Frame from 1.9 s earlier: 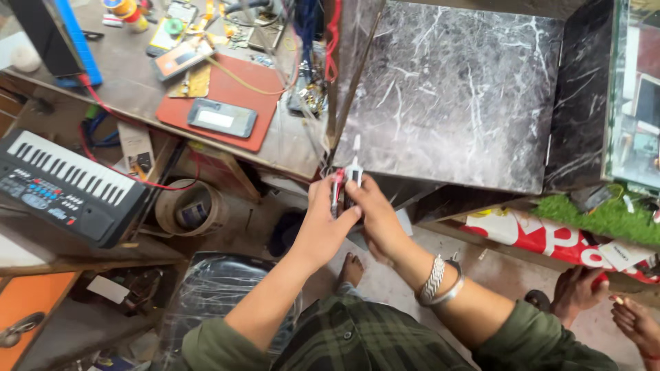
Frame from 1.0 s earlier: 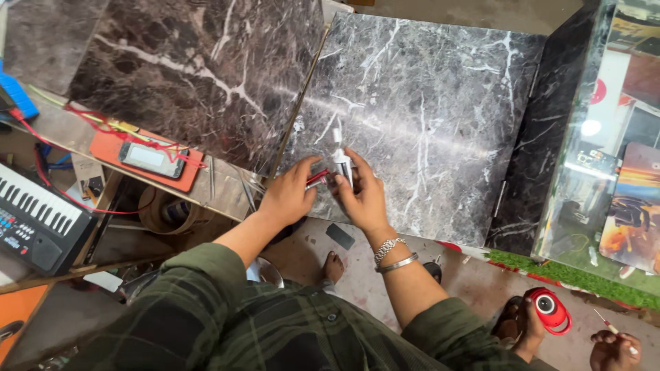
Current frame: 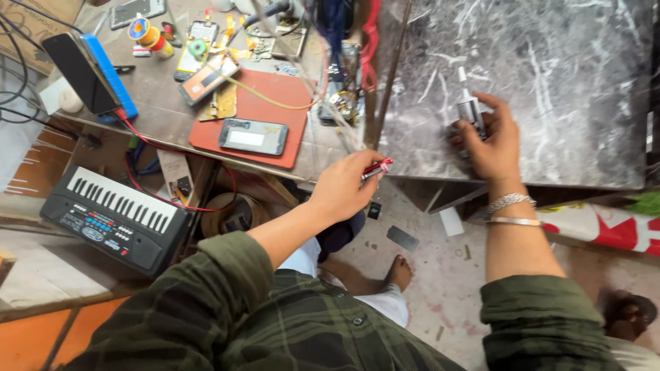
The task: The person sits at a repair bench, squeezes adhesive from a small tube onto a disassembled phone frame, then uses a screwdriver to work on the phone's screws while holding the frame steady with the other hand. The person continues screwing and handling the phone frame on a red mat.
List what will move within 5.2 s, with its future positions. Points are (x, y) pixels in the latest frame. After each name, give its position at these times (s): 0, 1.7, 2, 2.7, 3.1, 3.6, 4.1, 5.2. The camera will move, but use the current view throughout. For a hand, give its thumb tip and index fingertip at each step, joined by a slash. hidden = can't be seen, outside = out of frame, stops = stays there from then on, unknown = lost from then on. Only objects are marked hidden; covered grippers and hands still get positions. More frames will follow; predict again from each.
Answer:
black and white T-7000 adhesive tube: (471, 115) hidden hidden (468, 130) (462, 135) (408, 140) (401, 150) (401, 150)
silver screwdriver with pink cap: (373, 172) (200, 138) (192, 138) (190, 139) (182, 141) (172, 137) (215, 167) (306, 168)
thin red screwdriver: (373, 166) (196, 127) (189, 129) (186, 128) (177, 131) (167, 136) (219, 163) (300, 166)
left hand: (377, 174)/(380, 158) (212, 127)/(194, 112) (204, 128)/(186, 114) (202, 126)/(184, 114) (192, 131)/(175, 114) (185, 128)/(175, 116) (219, 159)/(230, 160) (234, 199)/(232, 165)

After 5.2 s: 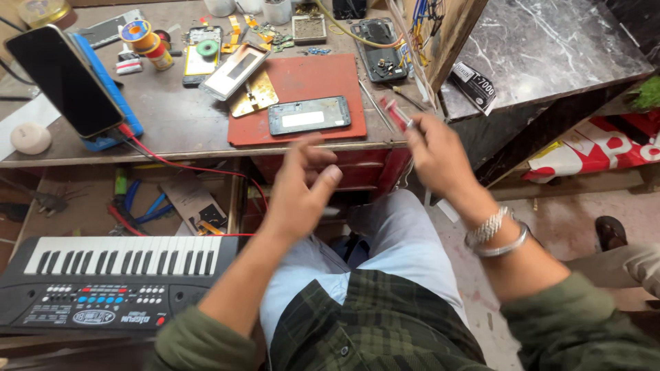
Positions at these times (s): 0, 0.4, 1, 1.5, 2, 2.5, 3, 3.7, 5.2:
silver screwdriver with pink cap: (402, 117) (385, 98) (387, 92) (393, 90) (386, 91) (342, 86) (355, 85) (313, 80) (358, 82)
thin red screwdriver: (395, 117) (377, 93) (382, 105) (387, 110) stops
grey phone frame with white label: (309, 115) (309, 115) (306, 117) (299, 114) (300, 119) (302, 119) (321, 114) (324, 112) (321, 118)
left hand: (336, 172)/(320, 138) (308, 125)/(289, 63) (310, 129)/(285, 69) (309, 129)/(269, 63) (305, 134)/(268, 78) (303, 134)/(268, 88) (342, 136)/(290, 123) (314, 139)/(284, 77) (305, 137)/(275, 92)
right hand: (405, 127)/(404, 120) (374, 93)/(379, 80) (376, 77)/(379, 72) (378, 72)/(381, 64) (365, 82)/(371, 81) (319, 104)/(343, 104) (323, 95)/(346, 94) (316, 109)/(322, 91) (350, 85)/(355, 93)

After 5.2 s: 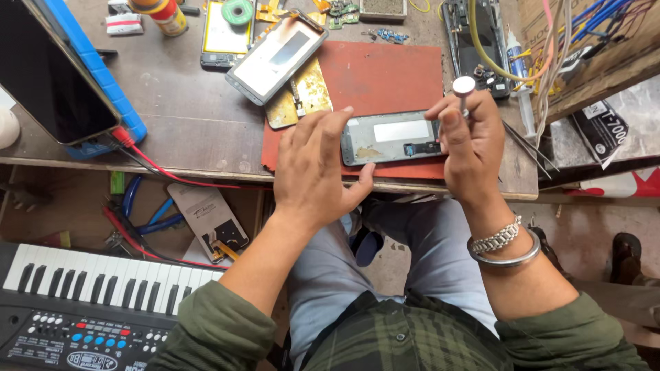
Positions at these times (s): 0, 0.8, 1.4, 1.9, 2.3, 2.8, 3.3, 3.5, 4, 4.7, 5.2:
silver screwdriver with pink cap: (463, 106) (481, 99) (463, 119) (409, 123) (408, 124) (391, 141) (387, 145) (394, 134) (395, 134) (400, 132) (390, 137)
left hand: (368, 164)/(344, 107) (359, 171)/(342, 133) (355, 167)/(342, 147) (359, 170)/(347, 150) stops
right hand: (453, 111)/(450, 117) (482, 112)/(446, 126) (432, 125)/(457, 78) (393, 137)/(446, 79) (393, 139)/(441, 85) (380, 160)/(405, 118) (378, 157)/(390, 123) (379, 141)/(405, 111) (385, 143)/(402, 110) (390, 140)/(416, 104) (390, 149)/(404, 109)

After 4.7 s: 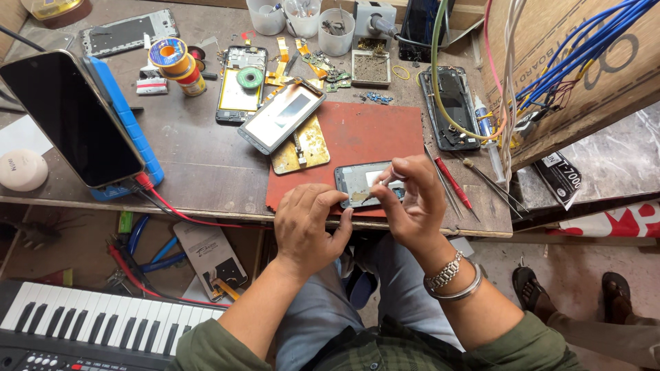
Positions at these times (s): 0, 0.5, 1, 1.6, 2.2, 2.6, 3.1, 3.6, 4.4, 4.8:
silver screwdriver with pink cap: (383, 181) (374, 186) (377, 188) (382, 175) (393, 153) (370, 196) (355, 199) (374, 136) (387, 142) (387, 147)
right hand: (374, 188)/(395, 159) (374, 196)/(384, 163) (379, 181)/(392, 152) (369, 194)/(399, 140) (400, 171)/(394, 107) (371, 204)/(349, 165) (357, 208)/(348, 164) (369, 147)/(376, 110) (371, 153)/(407, 107) (369, 156)/(402, 115)

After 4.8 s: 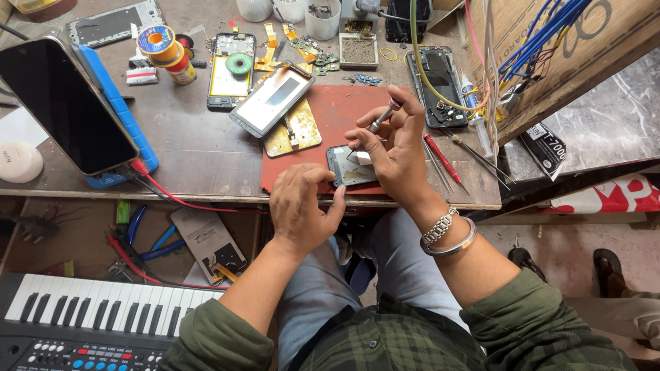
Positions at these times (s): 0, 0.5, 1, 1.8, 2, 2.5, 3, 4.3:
silver screwdriver with pink cap: (375, 125) (373, 125) (342, 139) (350, 135) (355, 134) (356, 134) (360, 129) (380, 95)
right hand: (358, 134)/(389, 92) (362, 134)/(384, 90) (337, 144)/(330, 114) (349, 133)/(342, 107) (349, 137)/(352, 111) (360, 127)/(353, 104) (354, 130)/(366, 93) (375, 108)/(393, 57)

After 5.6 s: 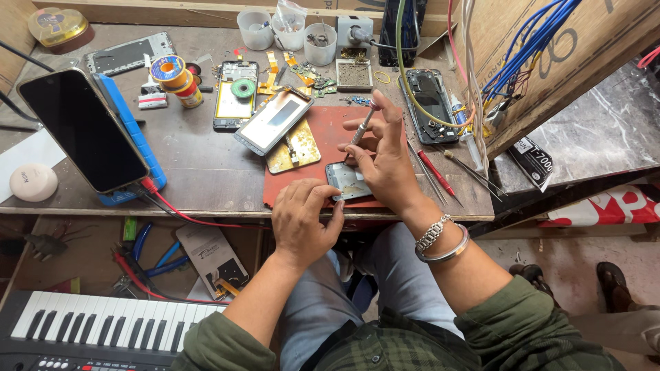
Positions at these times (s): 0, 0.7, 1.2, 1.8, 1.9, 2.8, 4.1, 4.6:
silver screwdriver with pink cap: (360, 133) (351, 134) (347, 142) (352, 139) (348, 140) (356, 127) (394, 111) (411, 128)
right hand: (352, 149)/(377, 94) (336, 141)/(352, 106) (343, 137)/(343, 112) (344, 135)/(354, 110) (347, 131)/(350, 108) (343, 145)/(366, 93) (378, 112)/(380, 106) (396, 140)/(440, 90)

